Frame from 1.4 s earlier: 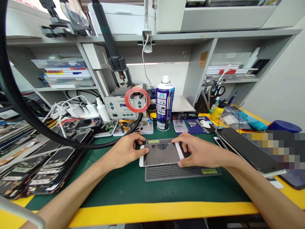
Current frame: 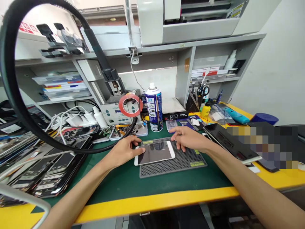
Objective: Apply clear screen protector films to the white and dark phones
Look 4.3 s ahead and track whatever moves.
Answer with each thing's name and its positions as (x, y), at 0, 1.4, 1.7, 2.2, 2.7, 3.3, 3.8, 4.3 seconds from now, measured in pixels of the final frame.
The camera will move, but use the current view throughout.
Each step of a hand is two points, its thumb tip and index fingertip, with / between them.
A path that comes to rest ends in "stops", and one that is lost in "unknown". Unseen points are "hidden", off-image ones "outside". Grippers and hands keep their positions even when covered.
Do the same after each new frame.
left hand: (146, 148)/(142, 143) (152, 150)/(144, 141) (152, 150)/(143, 140) (151, 148)/(145, 141) (135, 141)/(141, 142) (135, 141)/(140, 143) (137, 141)/(141, 143) (139, 142)/(142, 144)
right hand: (174, 139)/(168, 131) (173, 138)/(168, 133) (172, 136)/(168, 134) (172, 137)/(168, 134) (169, 138)/(167, 135) (166, 142)/(165, 135) (168, 144)/(164, 134) (169, 144)/(164, 134)

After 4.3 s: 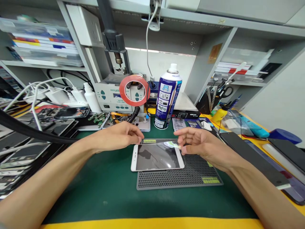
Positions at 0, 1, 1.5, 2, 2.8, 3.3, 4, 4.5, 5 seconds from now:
right hand: (182, 151)/(175, 136) (177, 147)/(178, 138) (176, 148)/(178, 138) unknown

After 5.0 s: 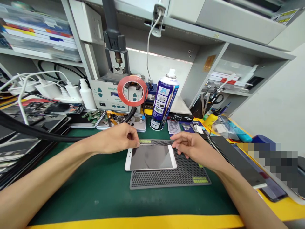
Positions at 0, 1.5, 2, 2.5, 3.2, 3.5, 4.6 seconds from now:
right hand: (176, 146)/(171, 142) (171, 147)/(168, 144) (171, 149)/(169, 145) (172, 149)/(169, 146) (172, 149)/(169, 146) (173, 152)/(168, 143) (173, 152)/(171, 148)

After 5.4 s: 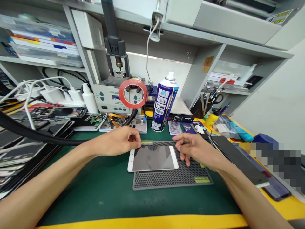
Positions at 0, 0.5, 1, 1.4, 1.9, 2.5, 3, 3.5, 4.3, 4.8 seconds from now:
left hand: (141, 145)/(138, 148) (142, 145)/(139, 148) (145, 149)/(140, 150) (145, 155)/(141, 150) (142, 150)/(139, 150) (151, 155)/(145, 145) (162, 155)/(150, 142) (149, 153)/(145, 143) (157, 146)/(149, 144) (154, 148)/(148, 145)
right hand: (178, 148)/(172, 141) (177, 144)/(172, 143) (174, 143)/(175, 151) (172, 146)/(180, 151) (172, 142)/(177, 149) (173, 143)/(173, 147) (172, 144)/(172, 147) (174, 142)/(173, 145) (193, 124)/(192, 130) (195, 126)/(197, 123)

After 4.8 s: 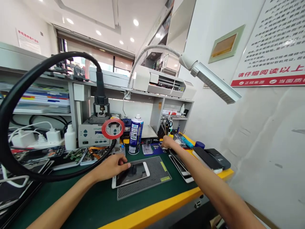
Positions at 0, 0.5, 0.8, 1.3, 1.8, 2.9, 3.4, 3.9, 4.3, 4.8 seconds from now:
black squeegee card with gray edge: hidden hidden (163, 146) (133, 165) (129, 169) (123, 169) (122, 169) (122, 173) (124, 168) (124, 174)
left hand: (131, 163)/(127, 165) (129, 165)/(126, 166) (124, 165)/(123, 167) (122, 157)/(112, 172) (122, 154)/(116, 170) (121, 148)/(116, 167) (121, 149)/(117, 169) (118, 164)/(113, 173) (116, 171)/(114, 174) (116, 171)/(114, 174)
right hand: (160, 144)/(162, 142) (160, 146)/(162, 145) (160, 142)/(162, 140) (133, 163)/(137, 164) (124, 166)/(131, 163) (119, 164)/(125, 168) (120, 166)/(117, 170) (120, 172)/(114, 171) (122, 168)/(117, 167) (122, 172)/(117, 172)

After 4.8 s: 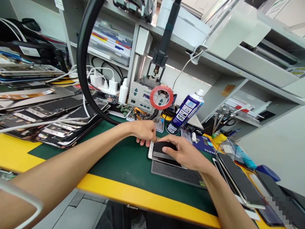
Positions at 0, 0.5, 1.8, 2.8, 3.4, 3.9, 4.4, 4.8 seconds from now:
black squeegee card with gray edge: (165, 151) (171, 147) (167, 153) (162, 154) (164, 148) (163, 155) (165, 153) (165, 147)
left hand: (156, 142)/(153, 144) (160, 144)/(153, 144) (158, 144)/(152, 144) (154, 143)/(153, 143) (151, 142)/(153, 143) (157, 143)/(153, 144) (158, 143)/(153, 144) (163, 133)/(153, 143)
right hand: (164, 148)/(157, 144) (169, 144)/(163, 141) (166, 147)/(165, 147) (160, 148)/(154, 145) (161, 144)/(154, 140) (161, 150)/(153, 147) (164, 149)/(157, 146) (171, 150)/(163, 149)

